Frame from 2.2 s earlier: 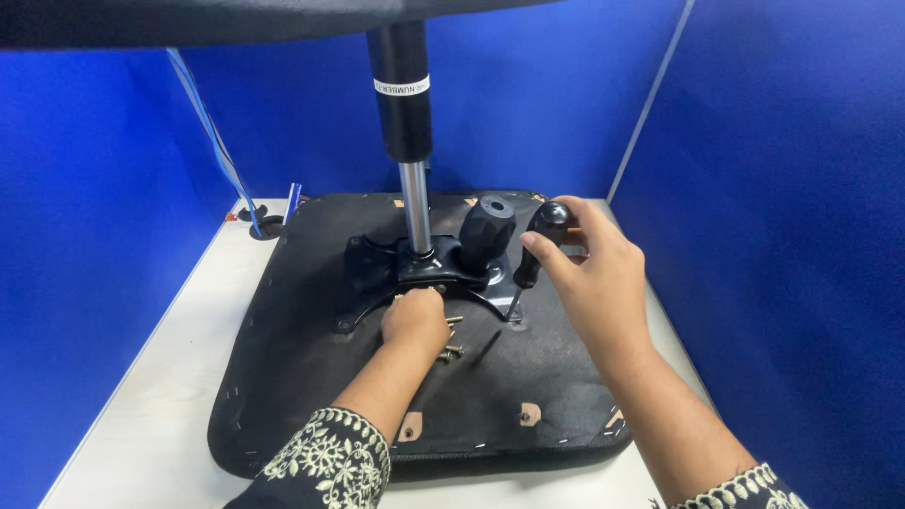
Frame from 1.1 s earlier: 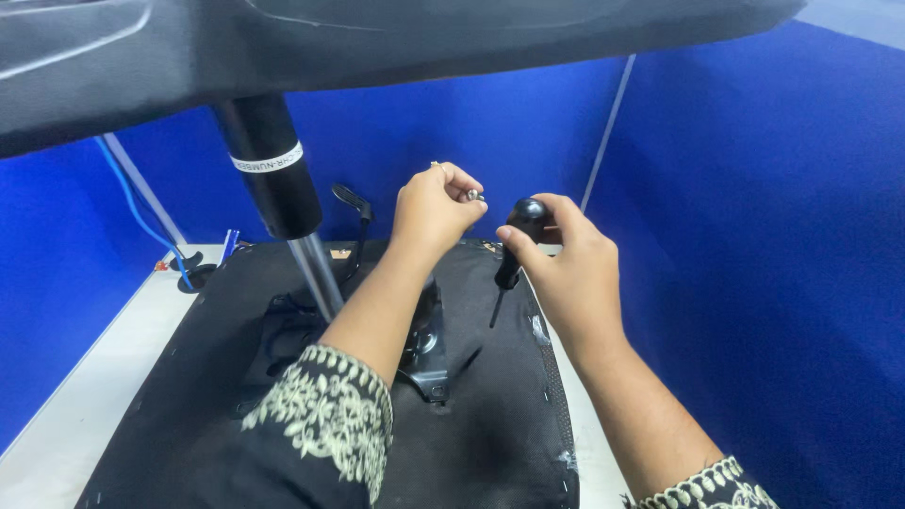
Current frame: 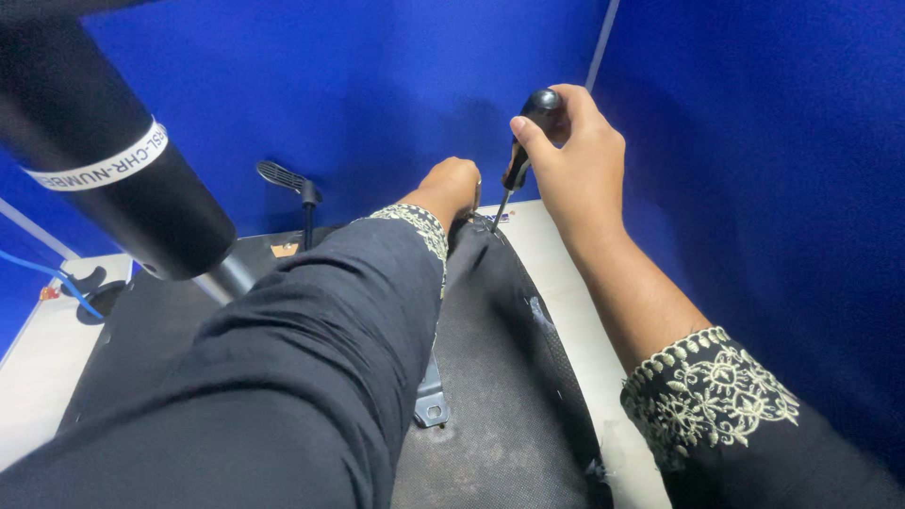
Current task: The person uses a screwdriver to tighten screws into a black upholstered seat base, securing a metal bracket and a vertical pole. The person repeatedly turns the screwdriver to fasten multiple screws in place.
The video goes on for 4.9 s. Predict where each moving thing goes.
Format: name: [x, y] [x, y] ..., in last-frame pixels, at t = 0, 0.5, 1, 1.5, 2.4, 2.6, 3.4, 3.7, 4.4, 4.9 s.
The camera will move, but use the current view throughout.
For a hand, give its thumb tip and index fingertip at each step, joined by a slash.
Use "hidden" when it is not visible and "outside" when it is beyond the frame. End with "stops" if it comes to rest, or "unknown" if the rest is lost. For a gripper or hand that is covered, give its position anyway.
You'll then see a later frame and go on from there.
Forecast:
black-handled screwdriver: [519, 160] [513, 154] [503, 136] [492, 139] [490, 134] [490, 136] [489, 137] [491, 135] [490, 140] [486, 142]
left hand: [466, 203]/[472, 200] [464, 202]/[469, 201] [453, 204]/[458, 191] [431, 176]/[433, 179] [442, 182]/[441, 187] [440, 181]/[441, 189] [478, 212]/[475, 210] [472, 208]/[477, 207] [470, 132]/[469, 120] [495, 107]/[485, 76]
right hand: [518, 122]/[543, 102] [516, 111]/[542, 92] [508, 91]/[531, 75] [493, 95]/[517, 77] [486, 91]/[513, 73] [486, 95]/[512, 76] [484, 91]/[510, 73] [485, 91]/[513, 71] [479, 95]/[504, 61] [469, 96]/[498, 66]

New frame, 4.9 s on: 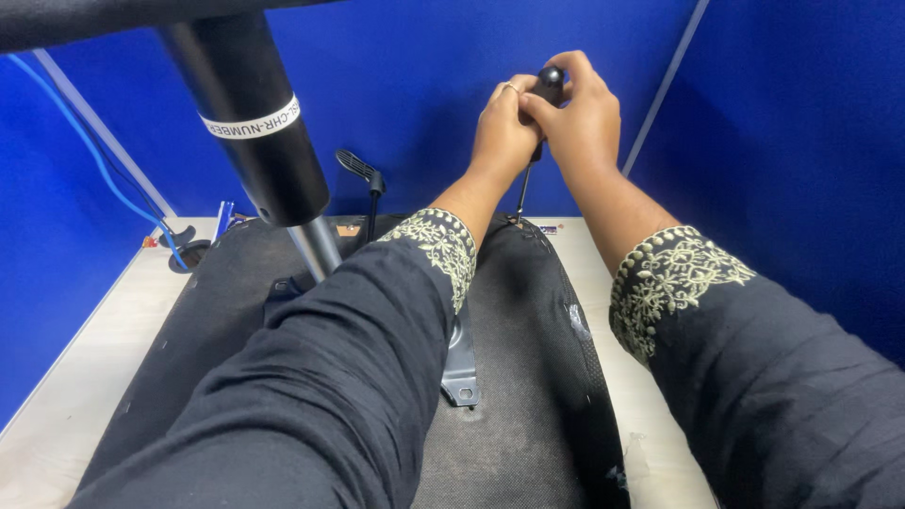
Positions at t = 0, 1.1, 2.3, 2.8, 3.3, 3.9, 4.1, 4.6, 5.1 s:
left hand: [546, 112]/[540, 84] [537, 113]/[530, 90] [537, 113]/[535, 71] [535, 112]/[521, 62] [530, 120]/[515, 89] [540, 122]/[523, 78] [537, 116]/[518, 87] [545, 116]/[532, 47] [546, 108]/[530, 79]
right hand: [524, 99]/[553, 74] [521, 106]/[543, 74] [519, 104]/[546, 77] [541, 107]/[531, 64] [511, 115]/[528, 80] [528, 106]/[524, 72] [515, 109]/[525, 79] [545, 93]/[536, 55] [528, 102]/[547, 73]

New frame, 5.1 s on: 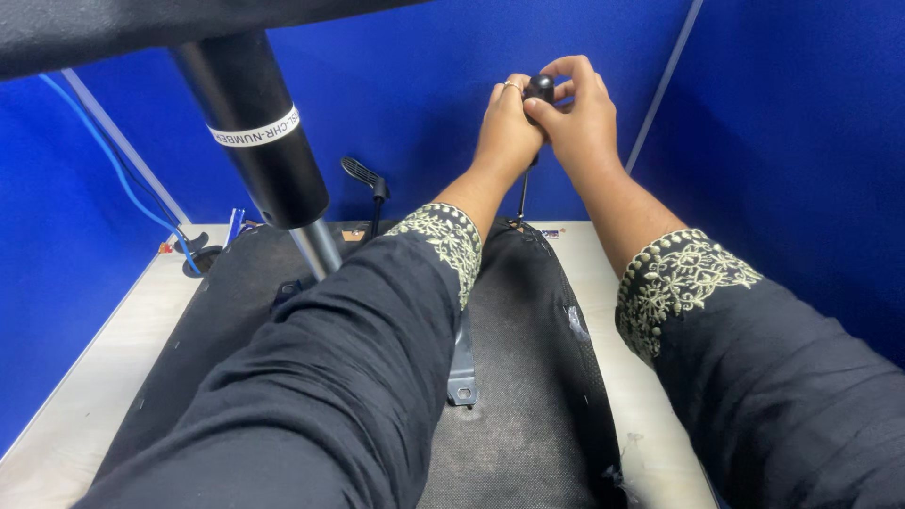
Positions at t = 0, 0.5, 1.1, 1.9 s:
left hand: [549, 113]/[532, 85] [538, 131]/[528, 91] [550, 133]/[526, 96] [549, 134]/[533, 60]

